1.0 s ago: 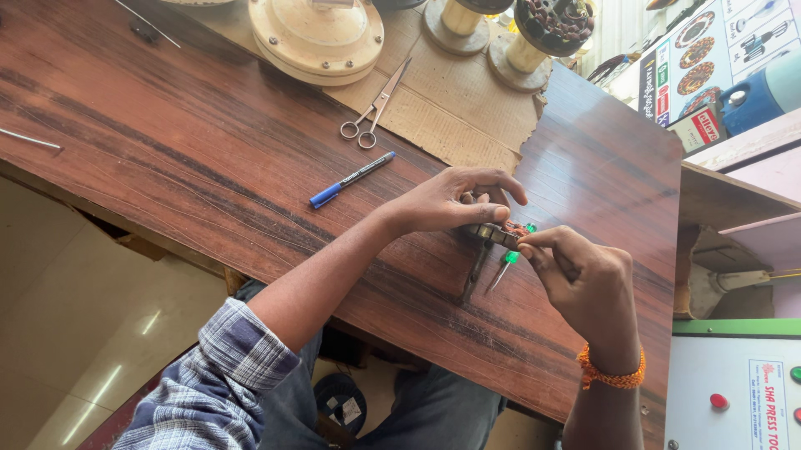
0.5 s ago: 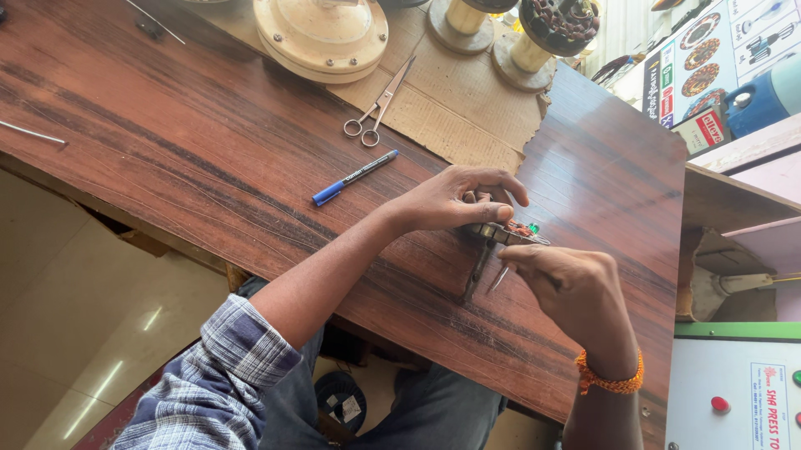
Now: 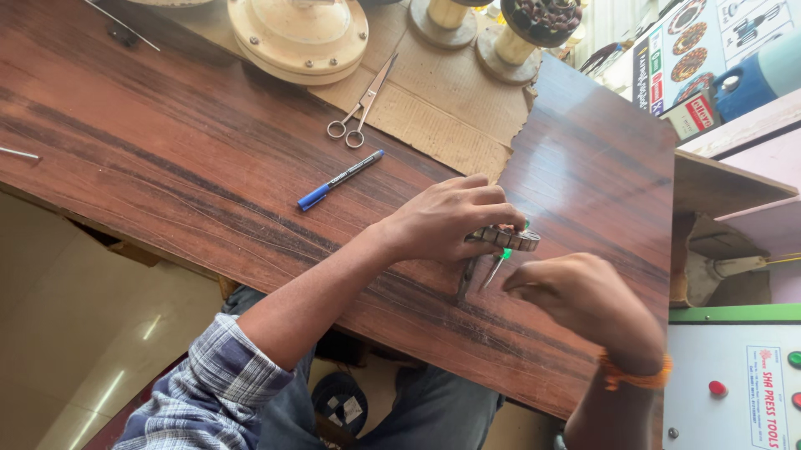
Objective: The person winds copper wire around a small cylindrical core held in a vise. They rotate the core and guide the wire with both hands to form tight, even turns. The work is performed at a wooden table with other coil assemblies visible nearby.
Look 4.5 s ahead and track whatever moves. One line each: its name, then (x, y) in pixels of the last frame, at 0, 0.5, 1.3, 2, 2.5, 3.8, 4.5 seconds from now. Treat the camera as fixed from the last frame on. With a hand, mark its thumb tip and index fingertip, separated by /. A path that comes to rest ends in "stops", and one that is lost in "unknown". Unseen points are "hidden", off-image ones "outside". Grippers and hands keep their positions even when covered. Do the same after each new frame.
round metal stator core with copper windings and shaft: (501, 236) (508, 236) (509, 243) (490, 229) (484, 231) (501, 238) (513, 241)
left hand: (507, 255)/(522, 225) (502, 253)/(523, 218) (494, 255)/(529, 221) (496, 200)/(493, 122) (498, 213)/(511, 200) (501, 253)/(511, 221) (510, 249)/(528, 220)
right hand: (518, 294)/(510, 287) (544, 217)/(546, 214) (517, 188)/(516, 191) (525, 202)/(529, 200) (502, 238)/(505, 224) (559, 235)/(558, 232) (541, 208)/(542, 209)

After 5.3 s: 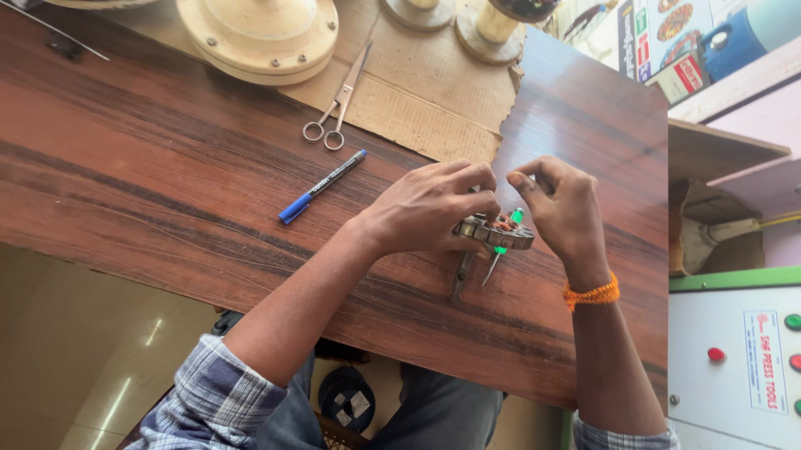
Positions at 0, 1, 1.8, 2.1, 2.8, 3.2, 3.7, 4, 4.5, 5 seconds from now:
round metal stator core with copper windings and shaft: (492, 233) (475, 225) (492, 224) (493, 226) (499, 231) (496, 228) (486, 222) (491, 225) stops
left hand: (481, 250)/(490, 211) (481, 209)/(502, 184) (499, 208)/(519, 179) (485, 257)/(527, 211) (494, 249)/(508, 220) (492, 250)/(511, 212) (494, 182)/(522, 149) (496, 216)/(508, 196) (498, 198)/(510, 189) (491, 244)/(514, 213)
right hand: (514, 174)/(521, 177) (501, 232)/(502, 217) (493, 261)/(485, 253) (492, 263)/(486, 268) (530, 206)/(529, 204) (522, 194)/(525, 194) (521, 210)/(521, 201) (517, 226)/(517, 215) (494, 256)/(500, 247) (497, 282)/(499, 278)

